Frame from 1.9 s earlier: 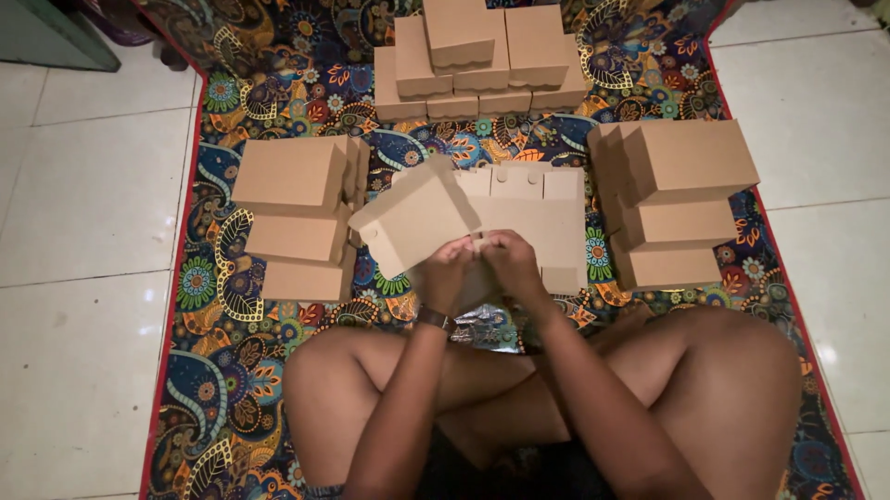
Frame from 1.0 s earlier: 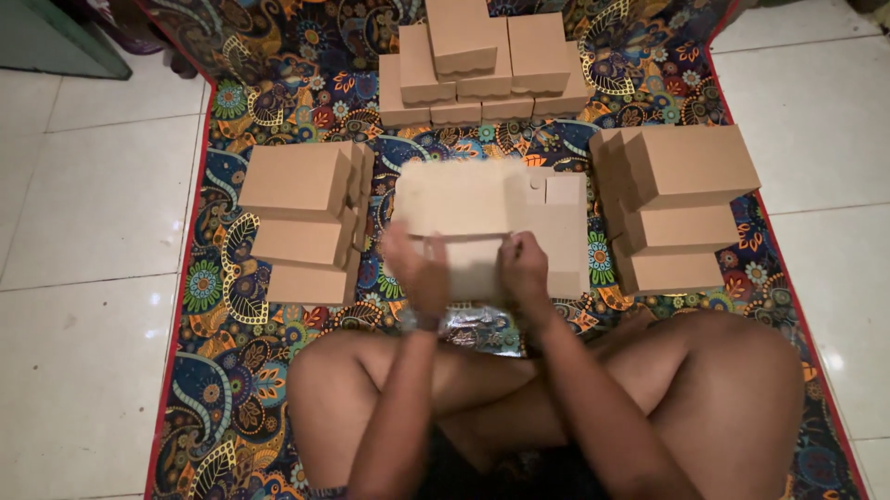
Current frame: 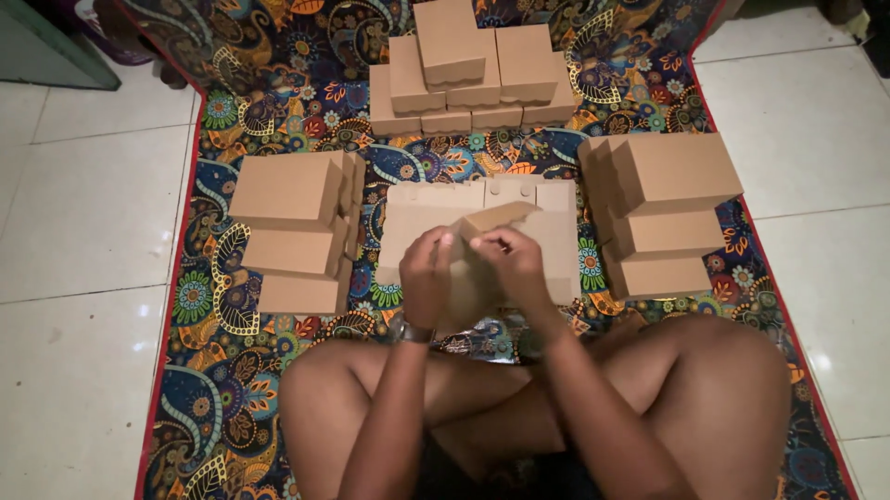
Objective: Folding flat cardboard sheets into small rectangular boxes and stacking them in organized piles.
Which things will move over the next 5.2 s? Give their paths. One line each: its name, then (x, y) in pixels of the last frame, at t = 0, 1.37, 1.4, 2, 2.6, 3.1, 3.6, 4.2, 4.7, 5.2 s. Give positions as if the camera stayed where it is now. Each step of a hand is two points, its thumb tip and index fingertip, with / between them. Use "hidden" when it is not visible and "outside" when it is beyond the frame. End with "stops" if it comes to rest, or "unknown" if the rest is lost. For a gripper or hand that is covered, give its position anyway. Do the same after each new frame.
small brown cardboard box with scalloped lid: (473, 261) (477, 258) (477, 258) (493, 266) (442, 260) (436, 257) (445, 254) (439, 251) (424, 255) (428, 259)
left hand: (449, 237)/(452, 233) (474, 248)/(470, 238) (477, 249)/(469, 237) (458, 251)/(456, 226) (389, 241)/(384, 221) (457, 240)/(449, 249) (447, 246)/(438, 239) (461, 254)/(459, 239) (465, 255)/(456, 239) (490, 260)/(455, 225)
right hand: (473, 243)/(478, 241) (470, 247)/(485, 236) (471, 247)/(485, 238) (478, 260)/(483, 270) (477, 242)/(481, 227) (474, 246)/(472, 248) (477, 243)/(474, 239) (469, 244)/(471, 240) (467, 249)/(465, 239) (463, 241)/(456, 223)

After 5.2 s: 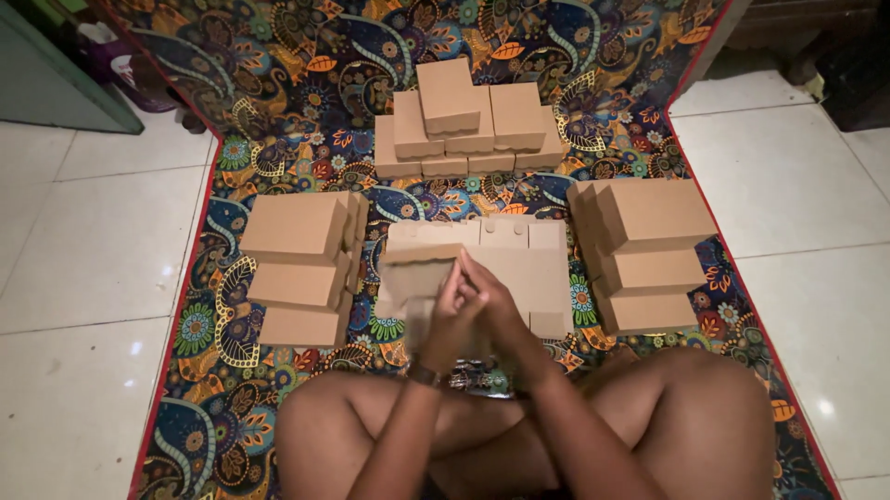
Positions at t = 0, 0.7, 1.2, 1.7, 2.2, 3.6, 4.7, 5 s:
small brown cardboard box with scalloped lid: (431, 292) (482, 286) (469, 286) (471, 299) (463, 298) (453, 284) (450, 261) (446, 261)
left hand: (489, 293)/(456, 261) (437, 284)/(420, 256) (422, 289)/(425, 260) (427, 307)/(438, 280) (427, 320)/(441, 280) (463, 322)/(464, 289) (461, 288)/(456, 275) (460, 288)/(457, 281)
right hand: (464, 274)/(457, 258) (519, 263)/(516, 250) (516, 272)/(510, 246) (517, 313)/(497, 284) (495, 335)/(481, 299) (476, 312)/(462, 301) (463, 291)/(478, 263) (464, 294)/(474, 264)

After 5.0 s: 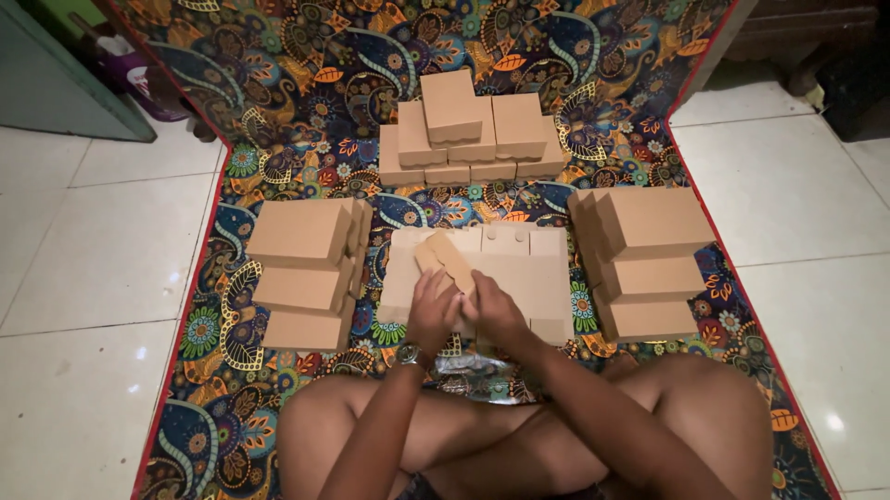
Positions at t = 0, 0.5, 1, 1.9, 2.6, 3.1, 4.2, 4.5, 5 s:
small brown cardboard box with scalloped lid: (445, 268) (446, 269) (440, 288) (528, 83) (504, 101) (502, 96) (504, 95) (501, 94) (508, 97)
left hand: (459, 295)/(455, 288) (459, 306)/(454, 285) (428, 294)/(386, 251) (454, 298)/(434, 271) (457, 285)/(437, 268) (458, 285)/(438, 267) (459, 285)/(439, 268) (458, 284)/(438, 267) (433, 281)/(405, 265)
right hand: (462, 301)/(473, 271) (447, 312)/(481, 265) (461, 313)/(471, 262) (516, 103)/(517, 80) (485, 137)/(487, 111) (484, 125)/(475, 102) (456, 116)/(451, 99) (459, 117)/(450, 99) (548, 176)/(548, 135)

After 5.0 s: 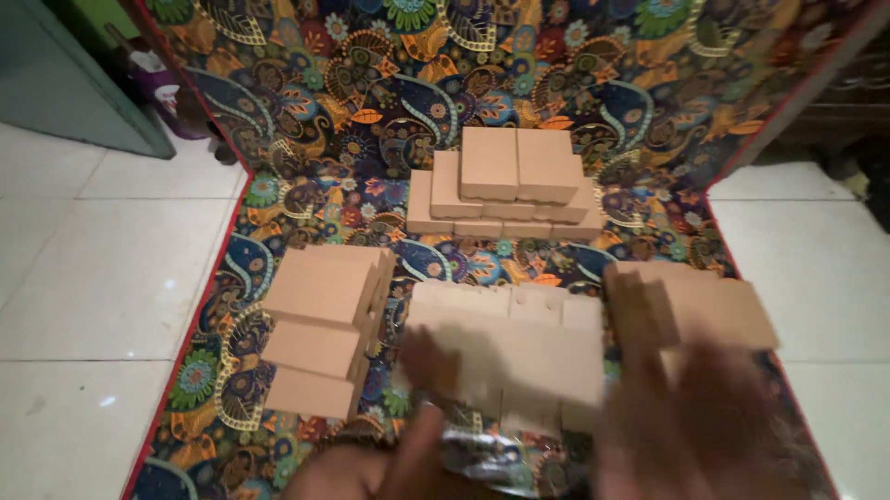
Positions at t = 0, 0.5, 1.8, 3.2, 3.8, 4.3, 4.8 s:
left hand: (453, 354)/(426, 333) (437, 365)/(407, 355) (390, 362)/(431, 346) (469, 385)/(433, 361) (448, 366)/(452, 356) (513, 389)/(492, 365) (484, 369)/(471, 361)
right hand: (649, 345)/(659, 307) (571, 468)/(570, 449) (582, 377)/(584, 370) (548, 410)/(549, 414) (556, 391)/(550, 375) (496, 418)/(503, 374) (522, 381)/(528, 366)

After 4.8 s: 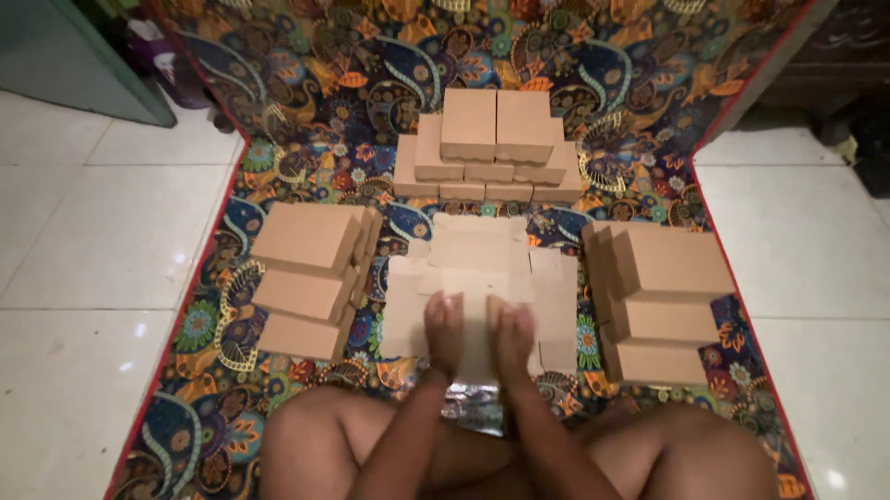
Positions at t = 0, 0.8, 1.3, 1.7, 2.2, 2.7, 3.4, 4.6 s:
flat die-cut cardboard sheet: (478, 294) (475, 296) (473, 307) (477, 314) (482, 340) (485, 343) (490, 337) (483, 316)
left hand: (462, 305)/(451, 300) (461, 307)/(454, 304) (436, 297)/(435, 298) (457, 318)/(428, 286) (483, 315)/(466, 299) (455, 302)/(434, 281) (445, 275)/(444, 268) (488, 399)/(483, 375)
right hand: (500, 321)/(507, 308) (482, 315)/(489, 306) (497, 310)/(511, 289) (495, 329)/(512, 296) (490, 316)/(498, 312) (510, 302)/(532, 281) (515, 284)/(517, 269) (523, 404)/(522, 378)

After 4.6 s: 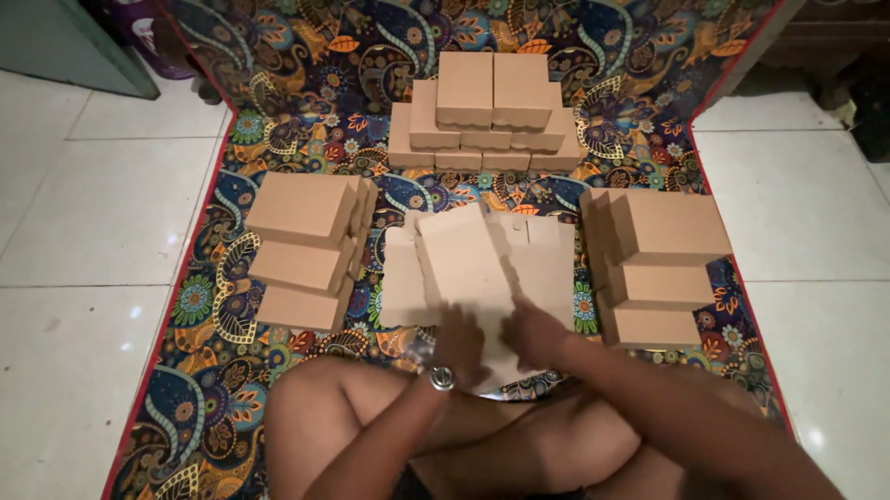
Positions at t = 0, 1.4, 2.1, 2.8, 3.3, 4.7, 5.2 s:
flat die-cut cardboard sheet: (473, 281) (478, 281) (480, 277) (475, 264) (471, 261) (469, 289) (468, 289)
left hand: (479, 361)/(473, 339) (456, 352)/(453, 303) (454, 301)/(453, 266) (476, 332)/(465, 295) (430, 283)/(430, 269) (417, 297)/(411, 280) (413, 296)/(404, 280)
right hand: (511, 362)/(510, 338) (508, 356)/(487, 322) (503, 302)/(495, 293) (500, 290)/(507, 274) (471, 297)/(474, 272) (523, 282)/(518, 251) (549, 312)/(539, 263)

